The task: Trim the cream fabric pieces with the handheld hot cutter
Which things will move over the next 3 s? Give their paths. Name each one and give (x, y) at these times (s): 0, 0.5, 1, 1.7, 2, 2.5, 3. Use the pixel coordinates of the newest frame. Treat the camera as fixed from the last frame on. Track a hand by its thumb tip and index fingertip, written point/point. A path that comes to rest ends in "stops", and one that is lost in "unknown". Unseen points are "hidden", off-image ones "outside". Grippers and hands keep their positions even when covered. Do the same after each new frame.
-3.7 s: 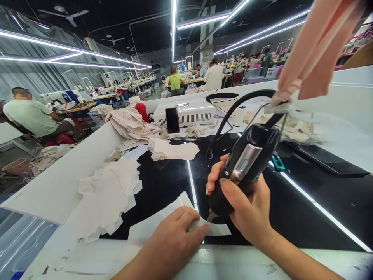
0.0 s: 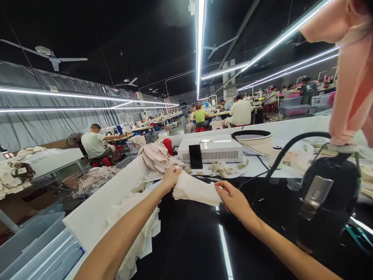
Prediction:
left hand: (184, 170)/(181, 170) (182, 177)/(177, 175) (195, 183)/(193, 177) (193, 186)/(191, 180) (194, 185)/(191, 179) (152, 192)/(149, 189) (148, 200)/(144, 197)
right hand: (214, 185)/(212, 187) (214, 187)/(214, 184) (210, 197)/(211, 197) (219, 189)/(209, 186) (213, 198)/(203, 196) (198, 227)/(191, 233) (195, 248)/(188, 260)

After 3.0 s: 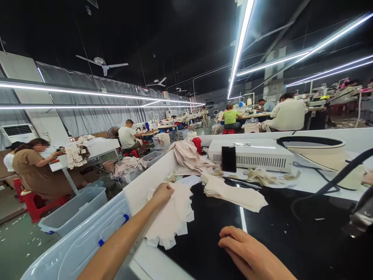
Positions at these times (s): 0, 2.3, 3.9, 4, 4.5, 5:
cream fabric piece: (168, 212) (215, 238) (214, 254) (214, 254) (222, 256) (225, 252)
left hand: (177, 190)/(172, 188) (220, 224)/(220, 230) (188, 251)/(186, 254) (186, 240)/(185, 248) (193, 235)/(200, 239) outside
right hand: (228, 243)/(220, 252) (216, 249)/(226, 269) (274, 264)/(240, 251) (274, 264)/(241, 252) outside/(265, 255) unknown

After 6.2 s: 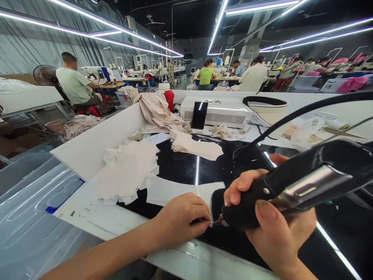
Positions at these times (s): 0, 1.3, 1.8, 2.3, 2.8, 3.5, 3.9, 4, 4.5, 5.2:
black handheld hot cutter: (297, 187) (271, 198) (269, 199) (267, 200) (286, 190) (291, 183) (291, 184) (289, 183) (293, 190) (331, 169)
cream fabric piece: (184, 193) (187, 193) (187, 193) (186, 193) (182, 194) (180, 193) (180, 193) (180, 192) (181, 193) (182, 207)
left hand: (209, 222)/(209, 227) (211, 222)/(214, 224) (217, 234)/(212, 220) (218, 241)/(208, 221) (214, 237)/(208, 220) (210, 232)/(208, 218) (208, 232)/(207, 218) (208, 232)/(207, 218) (200, 220)/(205, 213) (201, 248)/(204, 247)

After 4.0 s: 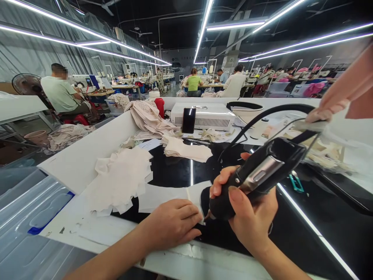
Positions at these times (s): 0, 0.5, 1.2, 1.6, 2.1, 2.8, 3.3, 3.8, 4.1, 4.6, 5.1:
black handheld hot cutter: (256, 177) (256, 181) (280, 164) (270, 165) (269, 166) (268, 167) (268, 168) (270, 169) (268, 169) (272, 173) (282, 179)
cream fabric piece: (175, 197) (175, 197) (178, 210) (171, 210) (167, 208) stops
left hand: (204, 232)/(202, 219) (196, 221)/(200, 214) (198, 249)/(200, 248) (216, 222)/(219, 217) (213, 220)/(214, 214) (213, 218)/(215, 216) (213, 219)/(215, 215) (216, 219)/(215, 216) (216, 218)/(215, 216) (215, 220)/(215, 217) (206, 224)/(209, 224)
right hand: (228, 184)/(237, 167) (227, 188)/(238, 173) (245, 166)/(257, 164) (240, 163)/(256, 163) (239, 165)/(253, 164) (236, 166)/(251, 165) (234, 168)/(251, 169) (239, 169)/(255, 170) (236, 169)/(252, 169) (239, 174)/(256, 172) (244, 180)/(263, 179)

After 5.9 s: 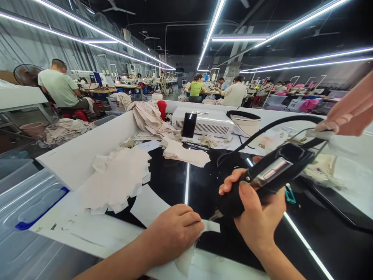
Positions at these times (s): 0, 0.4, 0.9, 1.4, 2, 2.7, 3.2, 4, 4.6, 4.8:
black handheld hot cutter: (265, 177) (260, 179) (270, 181) (266, 188) (276, 189) (284, 200) (287, 209) (287, 215) stops
cream fabric piece: (163, 215) (164, 215) (163, 214) (163, 214) (163, 214) (175, 207) stops
left hand: (202, 228)/(205, 230) (203, 228)/(206, 231) (201, 228)/(206, 230) (201, 229)/(206, 230) (201, 229)/(205, 229) (181, 215)/(199, 212) (186, 219)/(198, 223) (192, 234)/(199, 227) (197, 270)/(202, 233) (196, 272)/(203, 235)
right hand: (237, 178)/(253, 163) (234, 177)/(248, 163) (242, 179)/(254, 167) (235, 186)/(249, 171) (244, 188)/(257, 171) (245, 196)/(263, 181) (241, 203)/(261, 202) (237, 210)/(259, 202) (239, 212)/(264, 191) (238, 213)/(264, 189)

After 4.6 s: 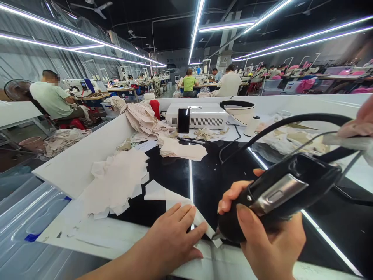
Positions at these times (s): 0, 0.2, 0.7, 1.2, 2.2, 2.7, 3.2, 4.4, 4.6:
black handheld hot cutter: (277, 196) (278, 197) (285, 179) (255, 176) (241, 166) (236, 166) (230, 162) (266, 170) (265, 175)
cream fabric piece: (180, 203) (179, 203) (180, 202) (180, 203) (180, 202) (180, 200) (180, 200) (189, 214) (192, 210)
left hand: (203, 260)/(205, 225) (203, 262)/(206, 226) (202, 262)/(206, 227) (200, 262)/(206, 226) (203, 263)/(206, 227) (202, 262)/(206, 226) (202, 264)/(207, 226) (182, 212)/(186, 220) (191, 221)/(196, 230)
right hand: (232, 200)/(255, 177) (232, 201)/(255, 175) (241, 178)/(260, 161) (224, 178)/(236, 173) (214, 168)/(226, 166) (211, 167)/(223, 164) (205, 163)/(218, 163) (238, 173)/(247, 151) (237, 180)/(246, 157)

